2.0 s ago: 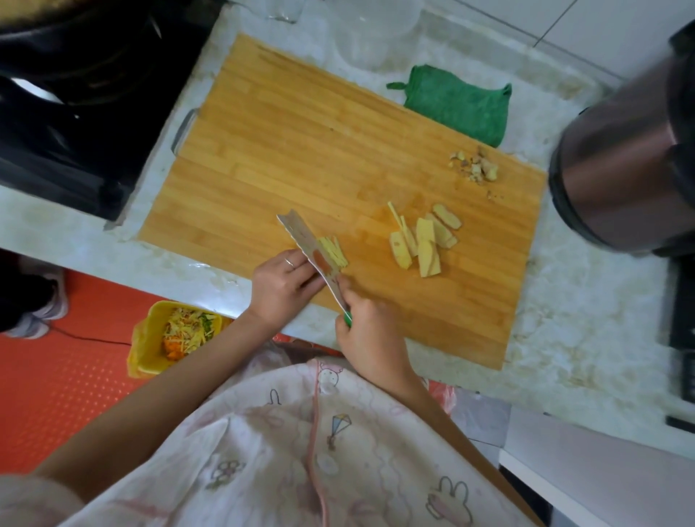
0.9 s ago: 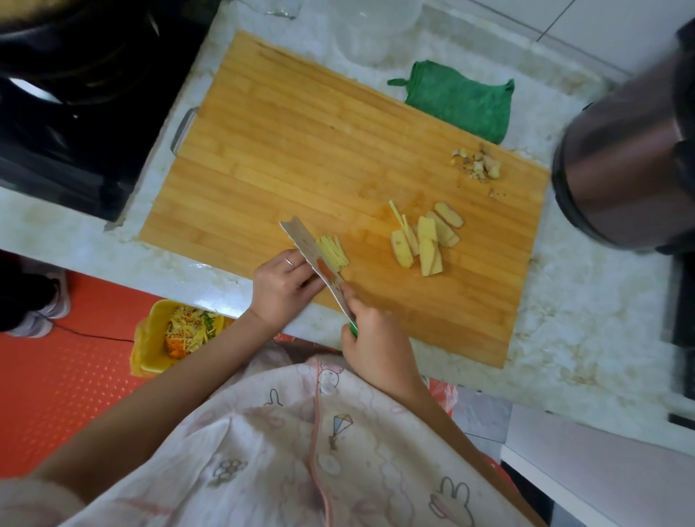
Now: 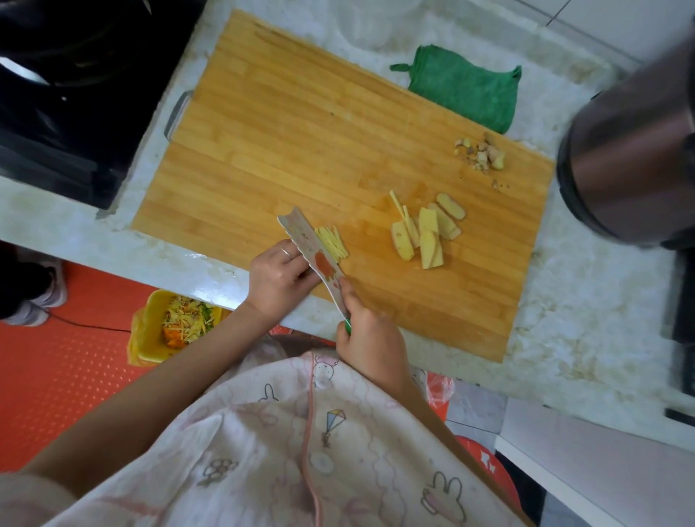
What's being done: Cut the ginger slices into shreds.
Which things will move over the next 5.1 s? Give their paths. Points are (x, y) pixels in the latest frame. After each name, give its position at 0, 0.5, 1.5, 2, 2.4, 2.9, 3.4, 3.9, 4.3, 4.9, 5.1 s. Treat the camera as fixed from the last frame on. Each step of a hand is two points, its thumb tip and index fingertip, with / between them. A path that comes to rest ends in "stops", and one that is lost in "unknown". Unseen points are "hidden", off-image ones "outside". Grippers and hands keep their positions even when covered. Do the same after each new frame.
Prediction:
green-handled kitchen knife: (329, 279) (327, 262) (333, 280) (312, 245) (333, 278) (333, 277) (329, 262) (329, 263) (354, 278) (356, 278) (345, 256)
ginger slice: hidden hidden hidden hidden (310, 268) (310, 267) (315, 259) (319, 252) (323, 246) (328, 255) (330, 255)
left hand: (321, 247)/(313, 254) (325, 248)/(314, 252) (324, 249)/(315, 256) (320, 244)/(314, 254) (321, 246)/(311, 255) (323, 245)/(311, 255) (326, 251)/(312, 253) (328, 256)/(313, 256) stops
right hand: (342, 316)/(341, 262) (340, 299)/(336, 247) (346, 316)/(341, 261) (328, 278)/(326, 230) (347, 309)/(340, 257) (350, 309)/(340, 257) (342, 290)/(330, 246) (343, 289)/(331, 250) (359, 310)/(347, 309) (366, 307)/(354, 298) (353, 285)/(335, 267)

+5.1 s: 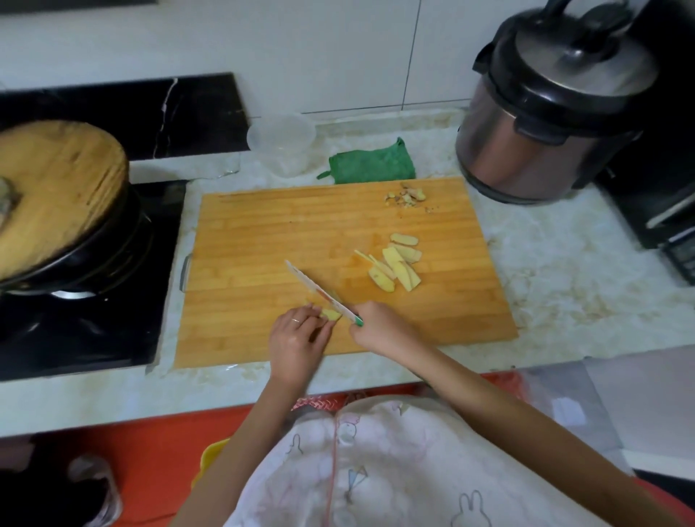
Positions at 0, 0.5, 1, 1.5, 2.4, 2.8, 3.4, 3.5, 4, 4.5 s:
green-handled kitchen knife: (339, 305) (349, 312) (356, 293) (387, 265) (358, 197) (347, 186) (351, 160) (347, 164) (361, 166) (353, 175)
bunch of ginger shreds: (328, 299) (328, 299) (328, 299) (340, 283) (323, 215) (312, 192) (297, 167) (305, 169) (327, 175) (310, 185)
left hand: (331, 317)/(321, 324) (329, 317)/(322, 324) (327, 309)/(322, 309) (337, 290)/(342, 278) (291, 215)/(290, 206) (315, 206)/(311, 198) (297, 172)/(297, 167) (305, 178)/(305, 174) (288, 184)/(292, 182) (308, 188)/(309, 184)
right hand: (354, 323)/(336, 318) (373, 329)/(355, 327) (368, 305)/(351, 301) (381, 282)/(384, 238) (325, 213)/(328, 208) (315, 194)/(317, 193) (312, 165)/(311, 161) (304, 168)/(307, 167) (327, 174)/(324, 173) (312, 192)/(312, 192)

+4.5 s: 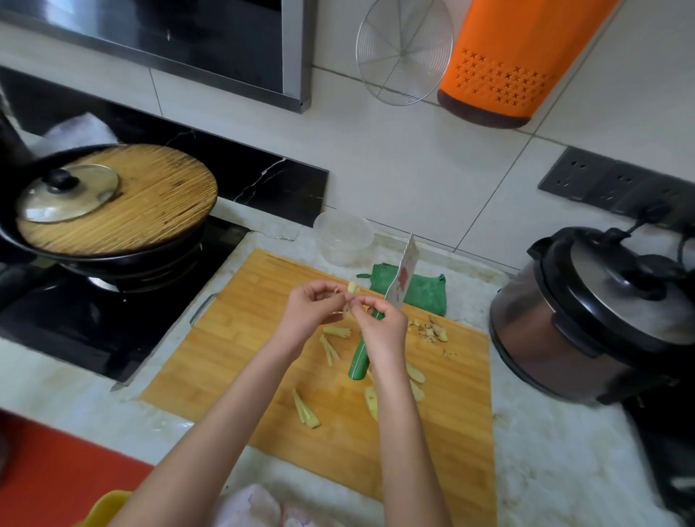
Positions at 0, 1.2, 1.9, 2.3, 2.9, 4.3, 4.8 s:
green-handled kitchen knife: (390, 302) (381, 299) (381, 297) (374, 293) (385, 313) (386, 312) (399, 308)
bunch of ginger shreds: (350, 293) (346, 300) (342, 317) (335, 308) (336, 336) (352, 317) (341, 322)
left hand: (347, 295)/(349, 292) (332, 303)/(337, 309) (337, 316)/(340, 315) (327, 309)/(328, 305) (322, 335)/(334, 331) (351, 324)/(351, 312) (315, 296)/(317, 296)
right hand: (349, 299)/(348, 301) (343, 300)/(344, 299) (345, 313)/(344, 309) (337, 311)/(334, 307) (345, 329)/(352, 331) (357, 312)/(358, 309) (366, 311)/(364, 309)

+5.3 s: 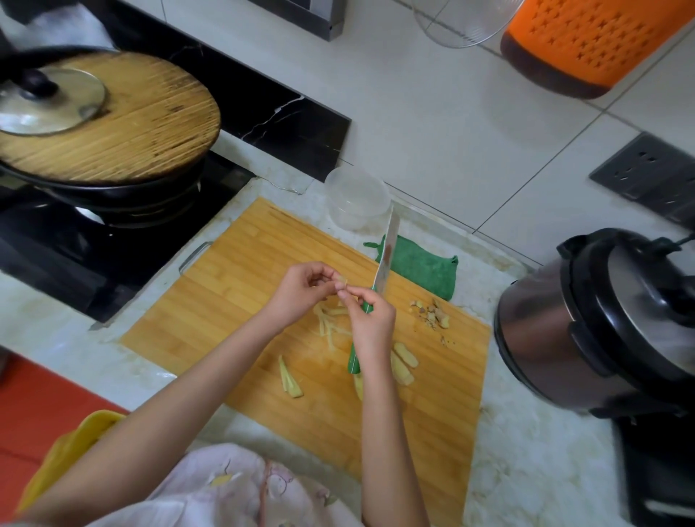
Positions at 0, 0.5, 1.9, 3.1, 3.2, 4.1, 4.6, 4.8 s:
green-handled kitchen knife: (377, 288) (397, 300) (385, 301) (395, 296) (398, 298) (410, 321) (388, 312) (390, 306)
bunch of ginger shreds: (339, 287) (337, 302) (344, 286) (337, 298) (338, 300) (339, 322) (351, 312) (347, 312)
left hand: (338, 284)/(339, 282) (322, 279)/(322, 276) (341, 289)/(346, 275) (308, 268)/(319, 266) (305, 277)/(321, 274) (338, 313)/(339, 302) (344, 310)/(349, 309) (340, 309)/(345, 313)
right hand: (340, 288)/(340, 285) (357, 296)/(361, 303) (351, 294)/(349, 294) (354, 295)/(353, 289) (358, 293)/(357, 289) (384, 325)/(375, 314) (352, 309)/(356, 306) (351, 307)/(351, 305)

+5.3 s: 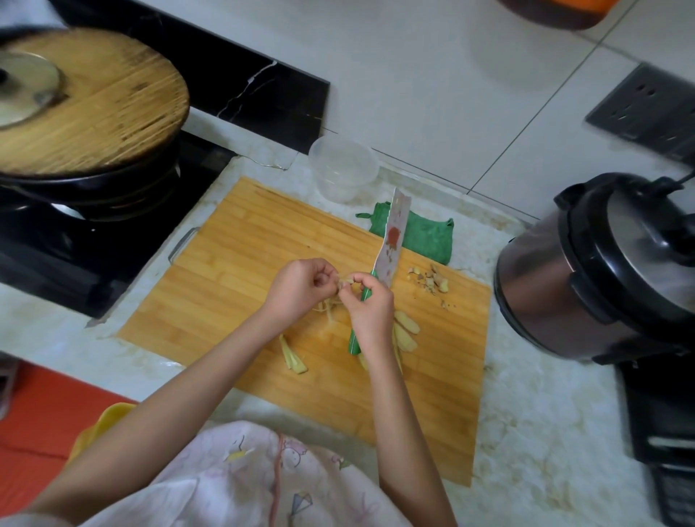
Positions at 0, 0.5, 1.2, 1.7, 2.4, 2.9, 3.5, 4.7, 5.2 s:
green-handled kitchen knife: (381, 272) (384, 271) (380, 263) (387, 268) (383, 263) (400, 267) (417, 295) (382, 352) (336, 353)
bunch of ginger shreds: (340, 287) (338, 286) (333, 289) (329, 286) (335, 284) (326, 297) (321, 301) (316, 292) (316, 292)
ginger slice: (293, 358) (293, 358) (293, 358) (293, 358) (293, 358) (293, 358) (293, 358) (289, 364) (294, 338)
left hand: (333, 282)/(333, 283) (337, 281)/(335, 281) (335, 285)/(333, 282) (323, 274)/(328, 273) (328, 281)/(334, 277) (312, 272)/(321, 268) (334, 314)/(345, 308) (299, 364)/(301, 351) (294, 357)/(290, 344)
right hand: (338, 283)/(341, 280) (344, 278)/(344, 274) (335, 285)/(337, 280) (343, 285)/(342, 277) (334, 281)/(336, 275) (351, 279)/(353, 279) (402, 317)/(384, 299) (367, 371)/(382, 335) (344, 370)/(335, 341)

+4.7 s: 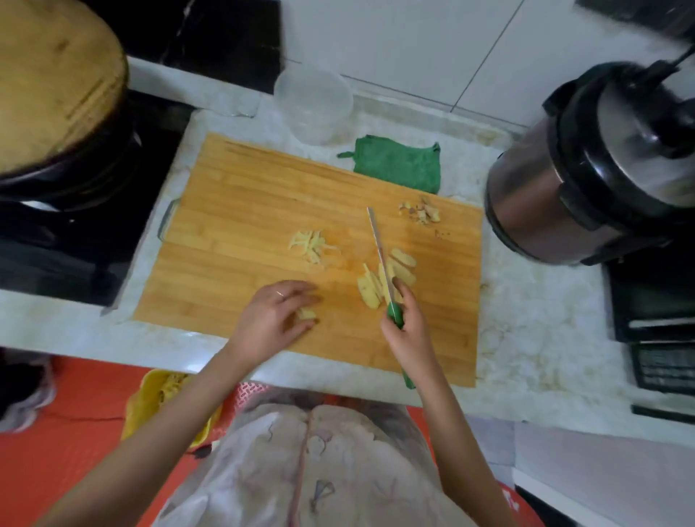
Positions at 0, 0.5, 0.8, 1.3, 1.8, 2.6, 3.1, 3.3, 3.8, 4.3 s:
green-handled kitchen knife: (389, 291) (346, 299) (326, 306) (329, 306) (314, 298) (315, 305) (321, 311) (320, 311) (319, 312) (314, 310)
ginger slice: (304, 314) (305, 290) (306, 289) (306, 287) (305, 285) stops
left hand: (314, 313)/(314, 302) (308, 307)/(302, 296) (299, 310)/(301, 297) (297, 307)/(298, 302) (294, 306)/(295, 313) (288, 310)/(289, 321) (288, 313)/(289, 328) stops
right hand: (377, 310)/(387, 276) (356, 313)/(343, 288) (341, 320)/(323, 292) (345, 323)/(328, 297) (327, 313)/(312, 280) (324, 316)/(308, 280) (331, 322)/(315, 287) (331, 324)/(316, 288) (327, 326)/(314, 286) (331, 320)/(315, 284)

